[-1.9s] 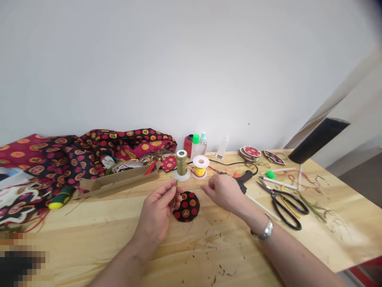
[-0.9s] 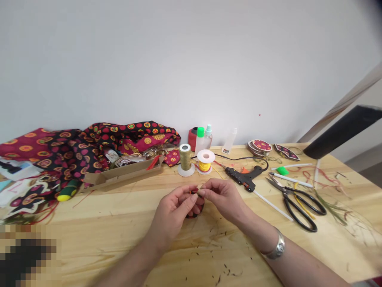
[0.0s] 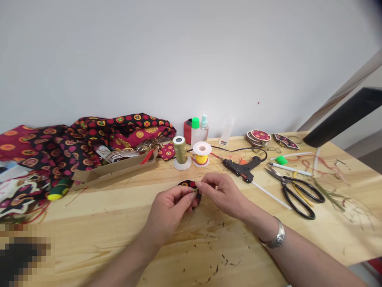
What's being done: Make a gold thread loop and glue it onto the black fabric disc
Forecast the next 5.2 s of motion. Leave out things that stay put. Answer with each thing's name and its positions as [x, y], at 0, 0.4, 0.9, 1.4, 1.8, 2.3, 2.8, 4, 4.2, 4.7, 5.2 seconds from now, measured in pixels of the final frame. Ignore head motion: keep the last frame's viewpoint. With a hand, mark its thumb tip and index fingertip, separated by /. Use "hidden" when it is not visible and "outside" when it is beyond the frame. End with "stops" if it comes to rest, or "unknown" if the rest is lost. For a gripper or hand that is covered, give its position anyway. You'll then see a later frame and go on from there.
gold thread loop: [197, 190] [196, 190] [192, 187] [188, 182] [187, 184] [186, 183] [187, 181] [176, 175] [173, 174] [175, 173] [181, 179]
black-handled scissors: [294, 189] [294, 189] [294, 189] [294, 189] [291, 191] [294, 192] [292, 190] [200, 190] [200, 189] [203, 185] [204, 185]
left hand: [196, 194]/[199, 196] [195, 193]/[199, 193] [192, 189]/[194, 191] [189, 186]/[188, 184] [188, 188]/[188, 185] [187, 187]/[187, 184] [187, 187]/[187, 185] [177, 180]/[178, 176] [175, 179]/[175, 173] [178, 180]/[175, 173] [184, 183]/[182, 178]
right hand: [197, 183]/[205, 195] [198, 183]/[207, 197] [217, 163]/[219, 178] [304, 191]/[296, 185] [301, 187]/[294, 183] [295, 183]/[294, 185] [298, 185]/[296, 189] [200, 199]/[201, 179] [206, 194]/[206, 179] [203, 190]/[209, 175] [202, 190]/[209, 178]

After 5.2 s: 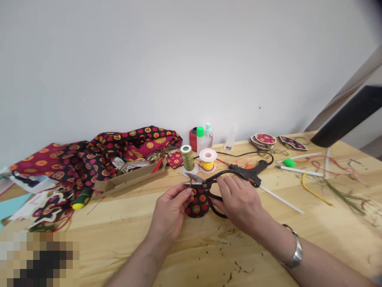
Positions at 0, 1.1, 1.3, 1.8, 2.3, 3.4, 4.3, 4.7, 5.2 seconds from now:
gold thread loop: [190, 185] [193, 190] [192, 189] [204, 195] [207, 204] [209, 200] [185, 183] [184, 183] [187, 184]
black-handled scissors: [213, 190] [212, 189] [212, 189] [228, 180] [226, 183] [227, 182] [213, 194] stops
left hand: [194, 189]/[191, 185] [195, 189]/[193, 184] [194, 188]/[192, 182] [204, 198]/[206, 196] [208, 200]/[212, 203] [210, 204]/[212, 206] [187, 186]/[188, 188] [185, 185]/[186, 188] [189, 188]/[190, 195]
right hand: [211, 195]/[217, 183] [211, 195]/[217, 184] [213, 196]/[218, 187] [213, 191]/[221, 186] [211, 196]/[219, 188] [213, 197]/[220, 186] [211, 205]/[216, 194] [216, 195]/[220, 190] [215, 196]/[219, 191]

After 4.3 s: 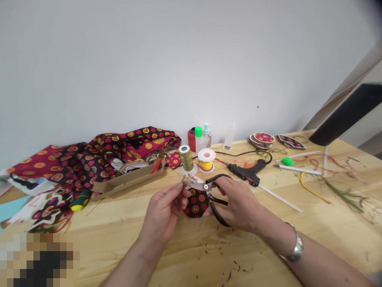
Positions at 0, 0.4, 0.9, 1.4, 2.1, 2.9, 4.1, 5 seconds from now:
gold thread loop: [184, 183] [183, 183] [186, 184] [187, 182] [188, 184] [203, 201] [206, 194] [207, 200]
black-handled scissors: [212, 194] [213, 190] [212, 191] [212, 191] [216, 188] [224, 184] [231, 178] [227, 182]
left hand: [185, 186]/[187, 188] [183, 185]/[185, 188] [188, 188]/[189, 195] [189, 188]/[190, 195] [190, 188]/[193, 190] [200, 191]/[208, 200] [201, 196]/[202, 201] [204, 198]/[205, 204]
right hand: [210, 205]/[215, 193] [215, 195]/[219, 189] [214, 196]/[218, 191] [214, 195]/[218, 190] [213, 194]/[221, 194] [210, 197]/[218, 191] [218, 192]/[227, 183] [214, 200]/[221, 189]

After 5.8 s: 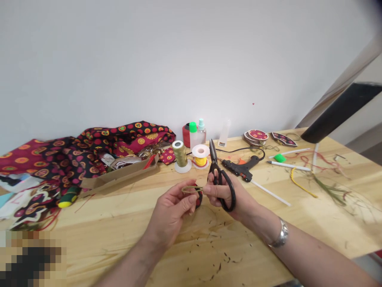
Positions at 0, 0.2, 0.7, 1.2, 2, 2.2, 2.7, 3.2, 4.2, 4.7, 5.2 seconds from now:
gold thread loop: [192, 190] [191, 193] [185, 199] [182, 200] [182, 201] [182, 202] [182, 203] [182, 204] [183, 197] [183, 191] [187, 188]
black-handled scissors: [220, 177] [214, 181] [214, 184] [207, 195] [208, 192] [208, 191] [208, 192] [208, 192] [215, 182] [293, 180] [299, 196]
left hand: [197, 196]/[194, 182] [192, 193]/[191, 188] [191, 189]/[193, 191] [189, 189]/[190, 192] [188, 190]/[188, 196] [187, 189]/[188, 196] [190, 190]/[189, 197] [189, 190]/[189, 200] [188, 188]/[191, 192] [189, 186]/[192, 185] [191, 190]/[191, 191]
right hand: [204, 190]/[212, 182] [200, 196]/[208, 188] [200, 196]/[210, 189] [200, 208]/[210, 196] [207, 200]/[209, 188] [206, 200]/[209, 187] [206, 198]/[210, 188] [205, 199]/[209, 188] [206, 189]/[217, 187] [287, 186]/[296, 191] [302, 193]/[312, 200]

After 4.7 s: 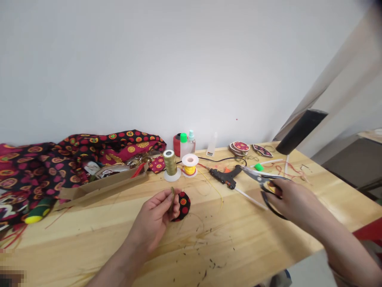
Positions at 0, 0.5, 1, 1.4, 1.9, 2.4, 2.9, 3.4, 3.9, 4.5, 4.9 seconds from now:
gold thread loop: [173, 199] [176, 196] [181, 203] [185, 196] [184, 199] [201, 209] stops
black-handled scissors: [267, 187] [274, 201] stops
yellow cord spool: [190, 165] [190, 165] [190, 165] [190, 165] [190, 165] [190, 165] [188, 164] [221, 124] [230, 118] [219, 149] [219, 149]
gold thread spool: [171, 165] [171, 165] [171, 165] [171, 165] [171, 165] [171, 165] [171, 165] [171, 165] [171, 165] [171, 165] [179, 170]
left hand: [178, 193]/[181, 192] [181, 197]/[180, 199] [184, 203]/[187, 206] [182, 197]/[189, 203] [181, 199]/[184, 208] [161, 186]/[166, 189] [162, 186]/[167, 191] [166, 187]/[170, 191] [173, 191]/[169, 182] [172, 191]/[169, 183] [169, 190]/[166, 182]
right hand: [264, 192]/[270, 196] [277, 198]/[284, 204] [181, 197]/[178, 196] [186, 188]/[189, 195] [186, 192]/[187, 197] [200, 177]/[204, 188] [183, 167]/[189, 155] [224, 119]/[229, 111] [231, 114]/[238, 107] [221, 135]/[227, 131] [183, 173]/[184, 153]

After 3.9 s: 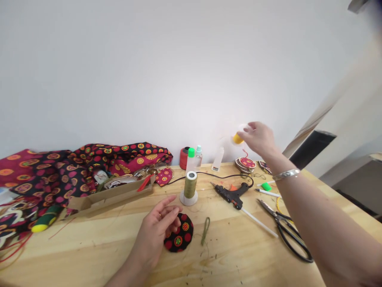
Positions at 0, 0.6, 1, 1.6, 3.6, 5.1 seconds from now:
yellow cord spool: [239, 136] [226, 166] stops
gold thread spool: [190, 187] [190, 187] [190, 187] [269, 108] [168, 201] [178, 197]
left hand: [180, 207]/[175, 197] [179, 208]/[175, 198] [176, 207]/[173, 197] [174, 208]/[171, 198] [172, 205]/[166, 197] [177, 206]/[175, 191]
right hand: [240, 132]/[246, 125] [229, 151]/[234, 147] [191, 190]/[192, 168] [274, 114]/[283, 98] [189, 238]/[197, 251] [191, 154]/[193, 152]

